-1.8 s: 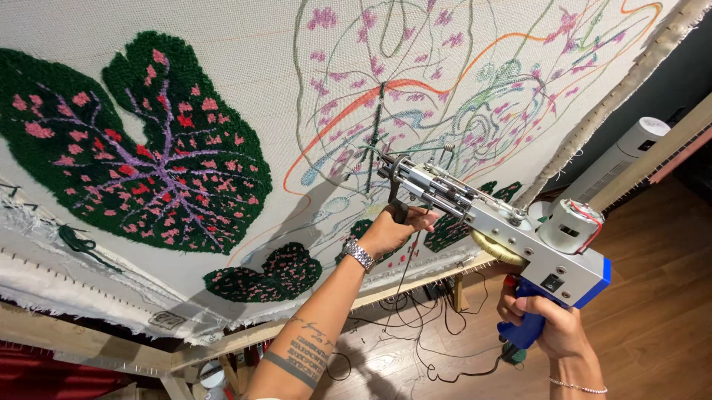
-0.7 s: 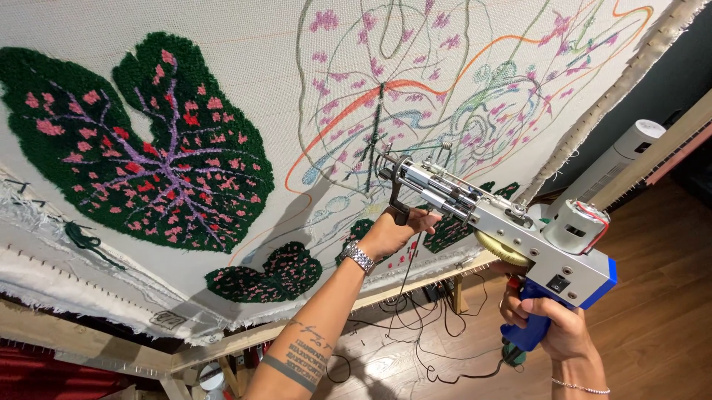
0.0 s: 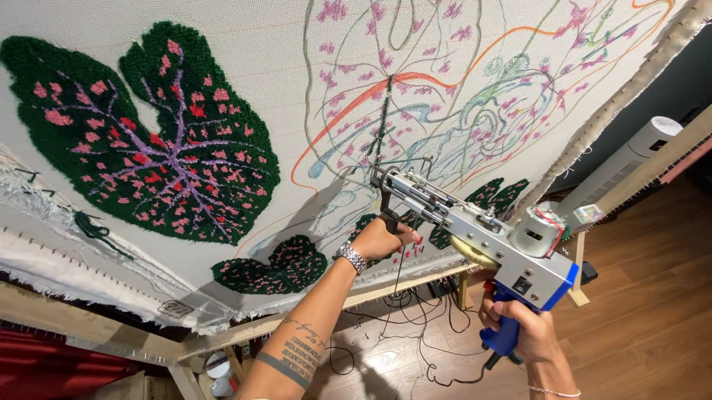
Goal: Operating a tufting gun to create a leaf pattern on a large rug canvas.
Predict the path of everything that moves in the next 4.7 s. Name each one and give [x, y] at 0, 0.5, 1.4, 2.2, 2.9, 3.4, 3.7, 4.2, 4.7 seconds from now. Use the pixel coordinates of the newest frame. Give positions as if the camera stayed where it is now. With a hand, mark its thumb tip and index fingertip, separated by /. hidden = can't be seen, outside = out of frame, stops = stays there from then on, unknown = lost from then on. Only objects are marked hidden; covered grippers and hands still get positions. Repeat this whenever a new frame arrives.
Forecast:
silver and blue tufting gun: [489, 239] [466, 243] [428, 242] [439, 238] [458, 239] [491, 249] [506, 248] [512, 244] [509, 243]
left hand: [417, 237]/[415, 240] [403, 244]/[398, 246] [365, 210]/[358, 225] [376, 206]/[365, 221] [382, 210]/[380, 221] [415, 208]/[409, 214] [410, 209]/[412, 195] [376, 170]/[384, 172] [359, 156]/[357, 156]
right hand: [501, 307]/[488, 294] [478, 304]/[467, 288] [419, 298]/[411, 282] [437, 299]/[425, 279] [454, 305]/[451, 298] [492, 318]/[488, 300] [504, 316]/[498, 292] [512, 315]/[505, 292] [512, 314]/[504, 292]

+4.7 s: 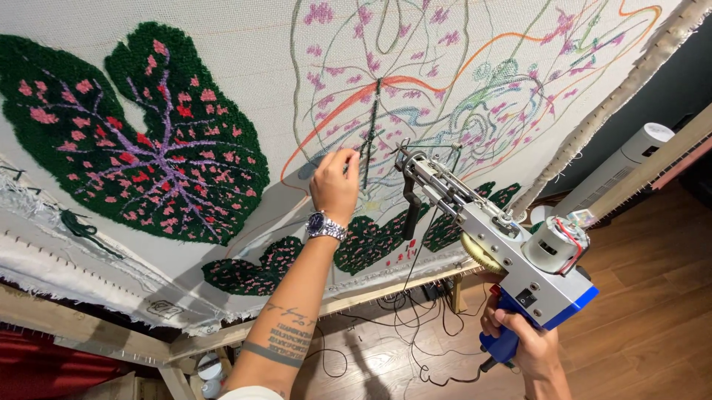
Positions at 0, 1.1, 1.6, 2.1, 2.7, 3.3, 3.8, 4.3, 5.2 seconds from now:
silver and blue tufting gun: [502, 243] [502, 245] [497, 247] [479, 247] [469, 244] [445, 238] [450, 233] [457, 228] [468, 220]
left hand: [356, 154]/[353, 154] [372, 202]/[370, 202] [410, 223]/[411, 202] [418, 229]/[416, 234] [410, 231]/[410, 230] [379, 220]/[394, 207] [378, 212]/[394, 202] [383, 208]/[399, 195] [389, 204]/[404, 185]
right hand: [503, 313]/[496, 292] [502, 313]/[488, 282] [505, 317]/[488, 294] [490, 313]/[475, 295] [478, 309]/[465, 291] [443, 296]/[433, 272] [450, 288]/[437, 277] [458, 286]/[444, 270] [473, 282]/[456, 261]

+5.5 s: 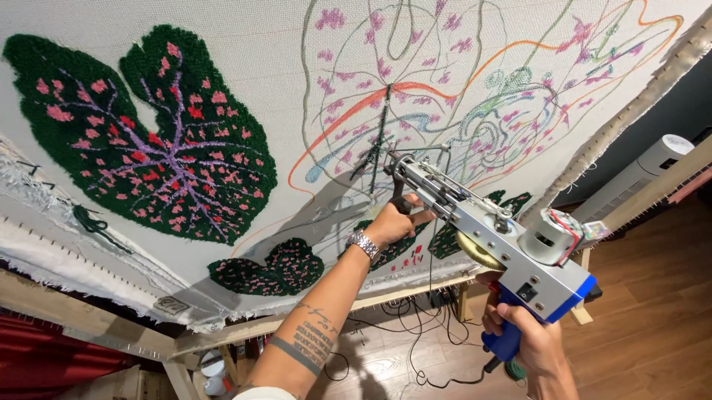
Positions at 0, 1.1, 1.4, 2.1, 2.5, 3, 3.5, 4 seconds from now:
silver and blue tufting gun: [497, 239] [529, 237] stops
left hand: [412, 227]/[431, 202] [379, 165]/[388, 166] [381, 170]/[384, 172] [377, 163]/[380, 165] [392, 173]/[397, 174] [375, 159]/[379, 161] [383, 162]/[388, 167] [385, 164]/[369, 169]
right hand: [502, 308]/[487, 286] [533, 311]/[518, 289] [532, 310]/[523, 289] [533, 310]/[521, 287] [533, 311]/[517, 285] [530, 313]/[516, 289] [534, 316]/[519, 290] [534, 316]/[522, 292]

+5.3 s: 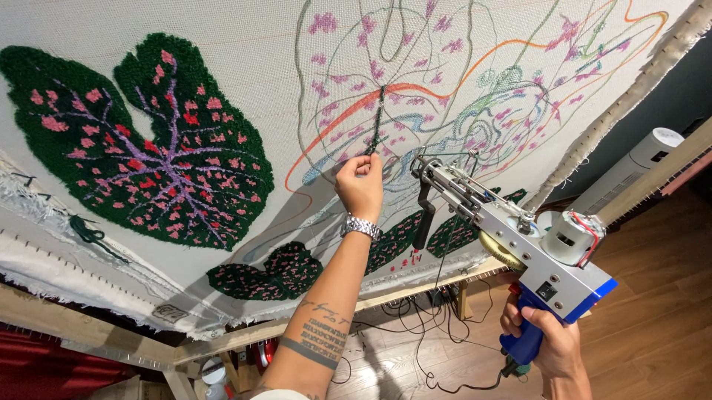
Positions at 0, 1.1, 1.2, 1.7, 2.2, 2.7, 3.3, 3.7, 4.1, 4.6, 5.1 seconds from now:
silver and blue tufting gun: [518, 238] [515, 242] [515, 242] [507, 244] [501, 243] [515, 246] [517, 249] [513, 251] [513, 249] [490, 237] [479, 233]
left hand: [375, 154]/[373, 162] [385, 173]/[380, 171] [398, 202]/[391, 193] [430, 230]/[432, 235] [423, 230]/[428, 229] [409, 233]/[403, 209] [389, 186]/[384, 185] [382, 186]/[383, 187] [375, 221]/[364, 196] [426, 229]/[424, 224] [422, 230]/[414, 233]
right hand: [527, 311]/[515, 292] [530, 316]/[508, 289] [533, 316]/[513, 291] [530, 318]/[512, 293] [510, 299]/[511, 289] [533, 307]/[517, 289] [539, 311]/[519, 292] [536, 312]/[520, 292] [536, 309]/[519, 288] [505, 294]/[498, 283] [492, 290]/[485, 279]

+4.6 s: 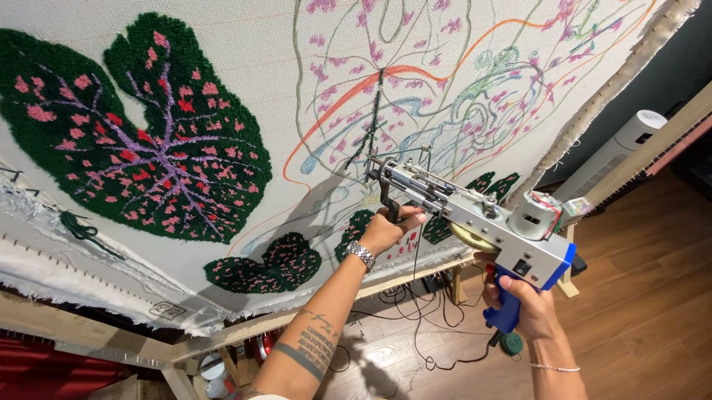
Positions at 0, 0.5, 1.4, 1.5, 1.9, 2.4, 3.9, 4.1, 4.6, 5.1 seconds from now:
silver and blue tufting gun: [488, 223] [478, 221] [471, 216] [468, 217] [451, 228] [458, 232] [446, 218] [448, 214] [455, 208] [471, 198]
left hand: [424, 219]/[421, 214] [420, 220]/[411, 223] [414, 213]/[403, 216] [414, 210]/[403, 213] [411, 213]/[406, 214] [411, 217]/[408, 215] [397, 200]/[394, 203] [399, 197]/[395, 200] [401, 191]/[401, 192] [411, 189]/[406, 189]
right hand: [505, 279]/[498, 269] [493, 275]/[485, 266] [486, 272]/[475, 264] [481, 272]/[472, 263] [467, 290]/[466, 277] [473, 290]/[469, 277] [458, 274]/[452, 259] [460, 270]/[452, 256] [467, 266]/[455, 250] [484, 257]/[464, 246]

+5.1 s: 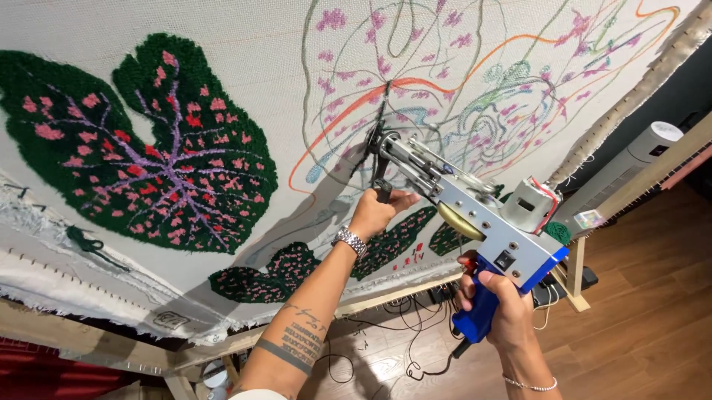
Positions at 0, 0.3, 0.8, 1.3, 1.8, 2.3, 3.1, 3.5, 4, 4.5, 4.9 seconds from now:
silver and blue tufting gun: [474, 213] [472, 213] [500, 228] [534, 226] [528, 233] [531, 233] [496, 222] [492, 219] [461, 220] [466, 220] [479, 216]
left hand: [413, 202]/[409, 202] [416, 195]/[416, 195] [442, 208]/[439, 192] [452, 204]/[459, 204] [442, 220]/[446, 215] [442, 217]/[446, 214] [418, 225]/[419, 229] [423, 220]/[418, 223] [416, 207]/[413, 203] [417, 208]/[411, 200] [423, 205]/[422, 195]
right hand: [486, 275]/[466, 262] [485, 276]/[476, 260] [524, 303]/[511, 277] [558, 301]/[544, 270] [541, 298]/[538, 287] [547, 301]/[529, 279] [514, 290]/[499, 276] [507, 287]/[493, 253] [470, 289]/[464, 267] [478, 286]/[469, 261] [488, 285]/[470, 263]

